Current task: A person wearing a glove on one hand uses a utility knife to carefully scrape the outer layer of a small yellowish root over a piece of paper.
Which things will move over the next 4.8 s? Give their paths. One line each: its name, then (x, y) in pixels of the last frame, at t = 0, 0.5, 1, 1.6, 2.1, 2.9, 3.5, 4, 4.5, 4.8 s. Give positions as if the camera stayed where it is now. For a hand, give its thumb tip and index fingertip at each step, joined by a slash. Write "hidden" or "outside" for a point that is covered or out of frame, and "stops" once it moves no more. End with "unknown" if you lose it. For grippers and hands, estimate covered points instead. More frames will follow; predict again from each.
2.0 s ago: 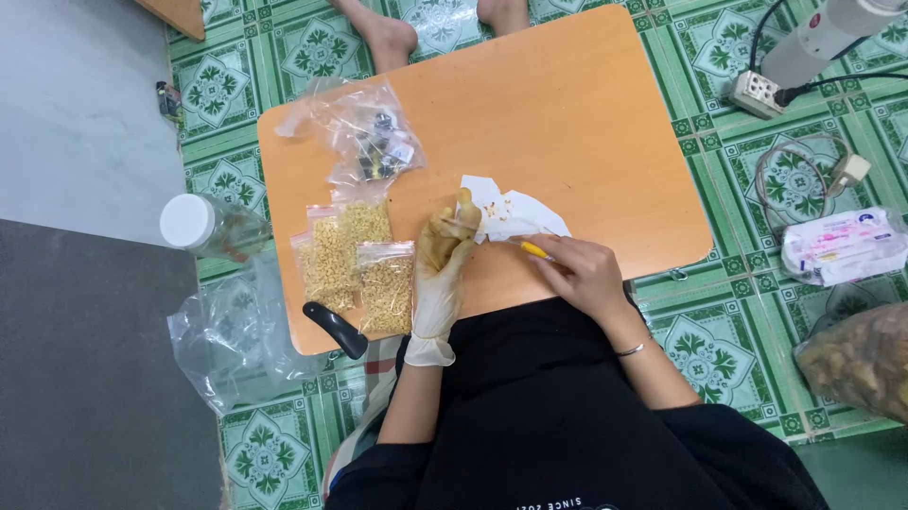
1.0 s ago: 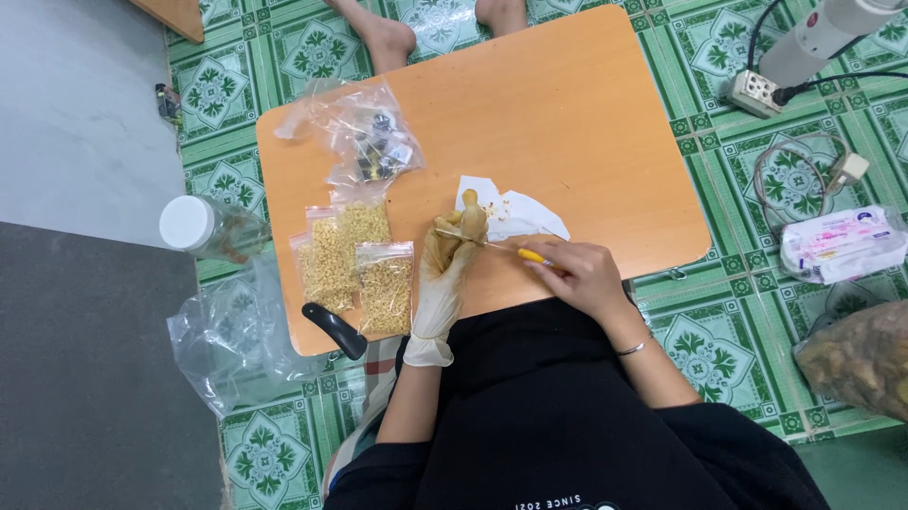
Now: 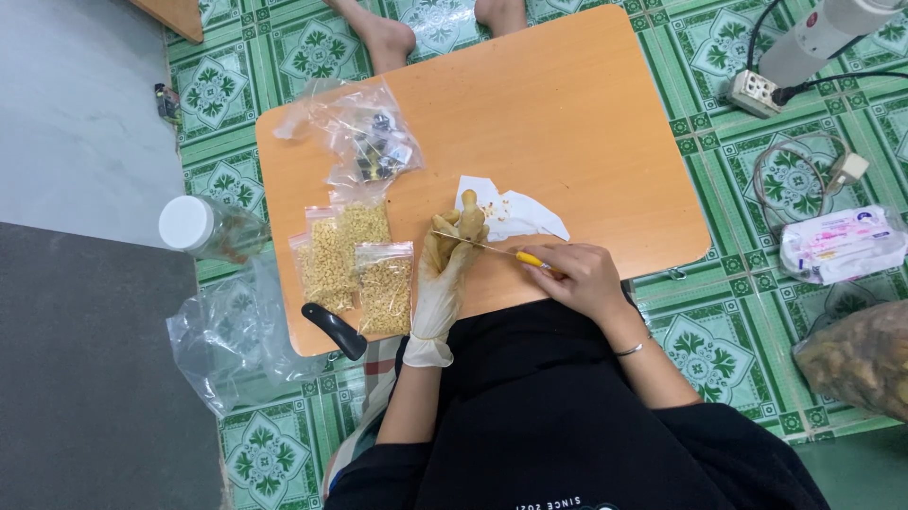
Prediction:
yellow-handled knife: (504, 251) (512, 244) (520, 230) (527, 231) (526, 236) (518, 238) (518, 239) (517, 227) (513, 234) (530, 233)
small yellowish ginger root: (470, 222) (468, 226) (474, 227) (468, 230) (456, 231) (447, 234) (446, 236) (437, 231) stops
left hand: (470, 245)/(453, 214) (468, 245)/(454, 217) (472, 249)/(454, 215) (454, 242)/(461, 208) (436, 236)/(452, 206) (424, 235)/(449, 203) (422, 236)/(447, 205) (418, 233)/(435, 211) stops
right hand: (529, 263)/(525, 249) (534, 260)/(531, 246) (539, 249)/(536, 233) (543, 248)/(540, 231) (542, 251)/(541, 237) (536, 252)/(534, 237) (535, 253)/(532, 238) (537, 245)/(544, 236) (533, 250)/(542, 238) (551, 252)/(556, 237)

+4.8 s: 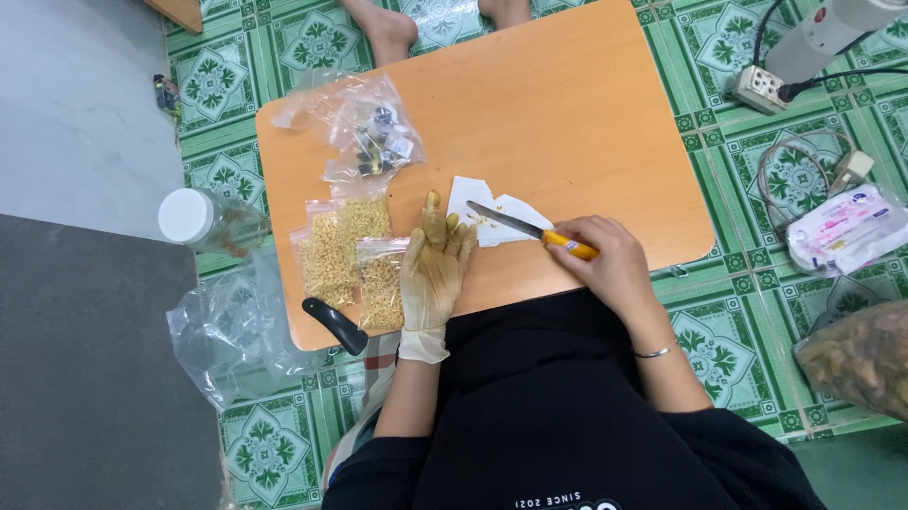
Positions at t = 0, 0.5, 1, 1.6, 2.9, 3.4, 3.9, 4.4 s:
yellow-handled knife: (532, 229) (552, 195) (509, 226) (503, 237) stops
left hand: (419, 232)/(431, 207) (431, 229)/(436, 201) (429, 232)/(444, 202) (424, 228)/(452, 197) stops
right hand: (554, 249)/(558, 234) (564, 223)/(572, 207) (525, 244)/(523, 226) (521, 251)/(515, 235) stops

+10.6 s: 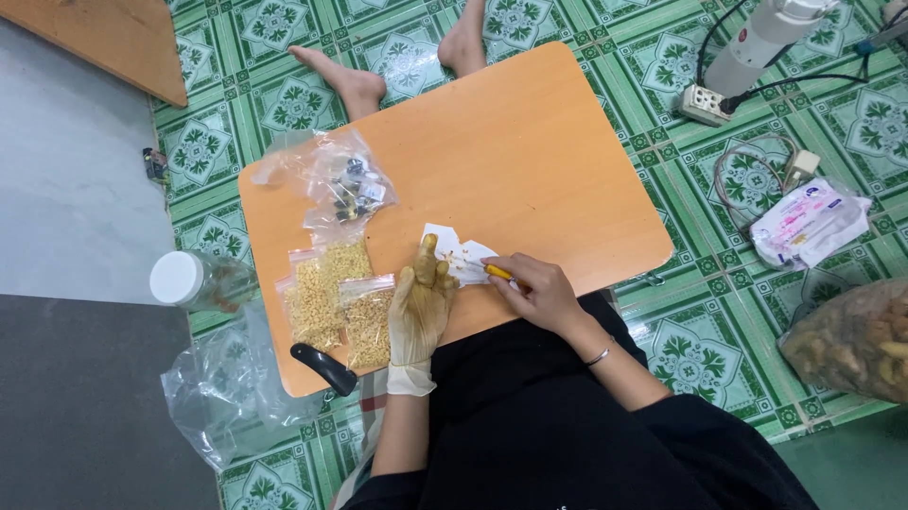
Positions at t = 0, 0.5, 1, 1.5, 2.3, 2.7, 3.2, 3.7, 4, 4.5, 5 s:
yellow-handled knife: (478, 265) (472, 265) (486, 239) (476, 253) (482, 264) (483, 266) (502, 275) (485, 259) (482, 267) (502, 266) (517, 234)
small yellowish ginger root: (426, 266) (424, 265) (410, 265) (397, 264) (398, 268) (396, 266) (398, 264) (400, 265) (398, 266) (398, 265) (408, 265)
left hand: (401, 268)/(427, 237) (402, 267)/(427, 236) (390, 268)/(410, 246) (380, 274)/(389, 244) (387, 270)/(400, 238) (385, 270)/(395, 244) (383, 271)/(392, 250) (382, 271)/(391, 251) (383, 271)/(392, 251) (380, 269)/(389, 251) (391, 274)/(403, 239)
right hand: (493, 278)/(483, 263) (492, 279)/(483, 264) (506, 262)/(501, 247) (498, 269)/(493, 253) (511, 280)/(497, 266) (510, 285)/(497, 271) (533, 294)/(518, 280) (512, 278)/(501, 259) (507, 282)/(498, 269) (527, 283)/(519, 265) (547, 257)/(539, 235)

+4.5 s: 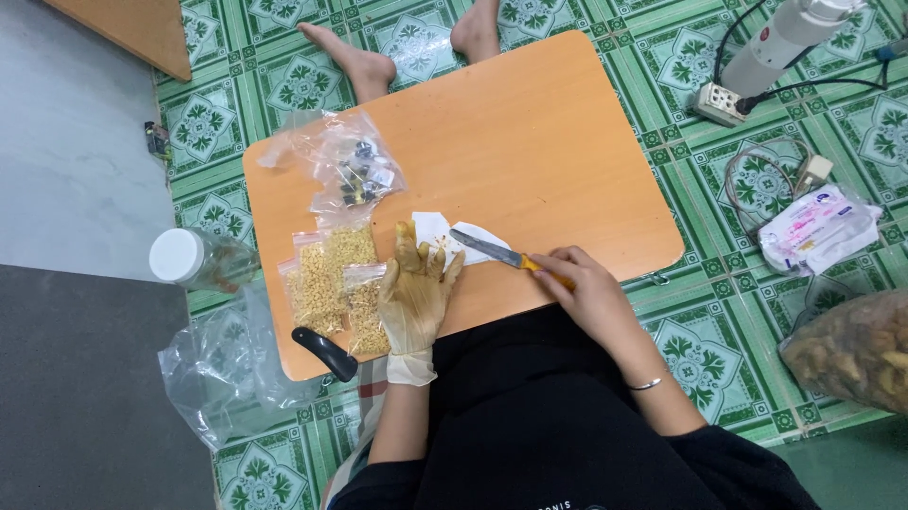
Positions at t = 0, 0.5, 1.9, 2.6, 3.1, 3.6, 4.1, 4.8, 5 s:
yellow-handled knife: (514, 259) (531, 227) (489, 234) (483, 236) (479, 243) (477, 250) (480, 249) (479, 252) (476, 257)
small yellowish ginger root: (407, 254) (417, 254) (442, 246) (445, 248) stops
left hand: (389, 257)/(399, 239) (400, 263)/(413, 227) (414, 253)/(430, 224) (430, 258)/(437, 223) (421, 257)/(434, 227) (416, 256)/(435, 241) (431, 258)/(441, 249) (423, 255)/(439, 256) (418, 250)/(438, 240)
right hand: (538, 278)/(531, 259) (561, 252)/(554, 230) (509, 253)/(505, 233) (505, 255)/(495, 237) (502, 262)/(491, 244) (503, 270)/(488, 248) (503, 268)/(489, 243) (502, 272)/(488, 247) (502, 275)/(487, 254)

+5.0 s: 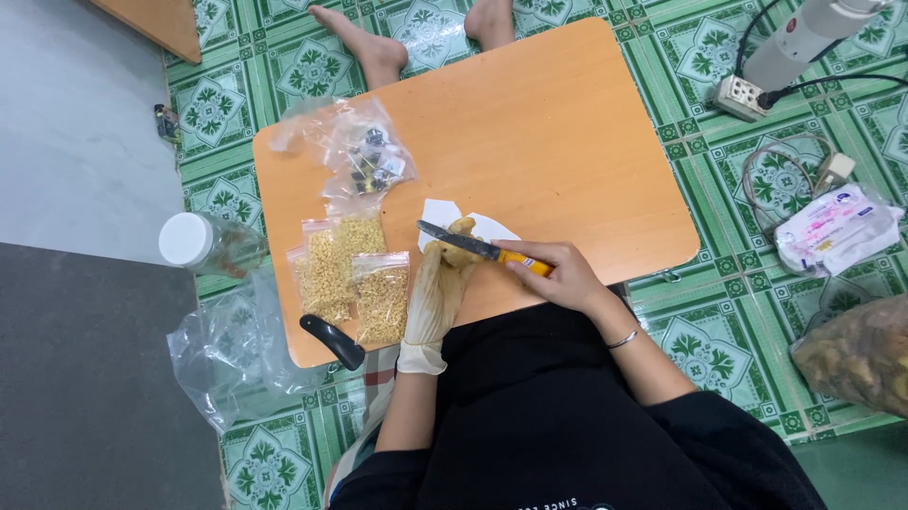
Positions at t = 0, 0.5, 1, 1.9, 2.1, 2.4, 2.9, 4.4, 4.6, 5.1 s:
yellow-handled knife: (487, 249) (487, 243) (484, 247) (493, 229) (489, 235) (483, 245) (494, 229) (479, 243) stops
small yellowish ginger root: (460, 245) (459, 247) (457, 245) (447, 237) stops
left hand: (428, 240)/(448, 231) (432, 243)/(457, 236) (430, 243)/(450, 244) (466, 258)/(446, 226) stops
right hand: (512, 268)/(497, 246) (512, 261)/(499, 240) (510, 264)/(496, 244) (522, 250)/(515, 232) (519, 254)/(509, 238) (513, 260)/(501, 247) (518, 250)/(514, 234) (510, 258)/(500, 244) stops

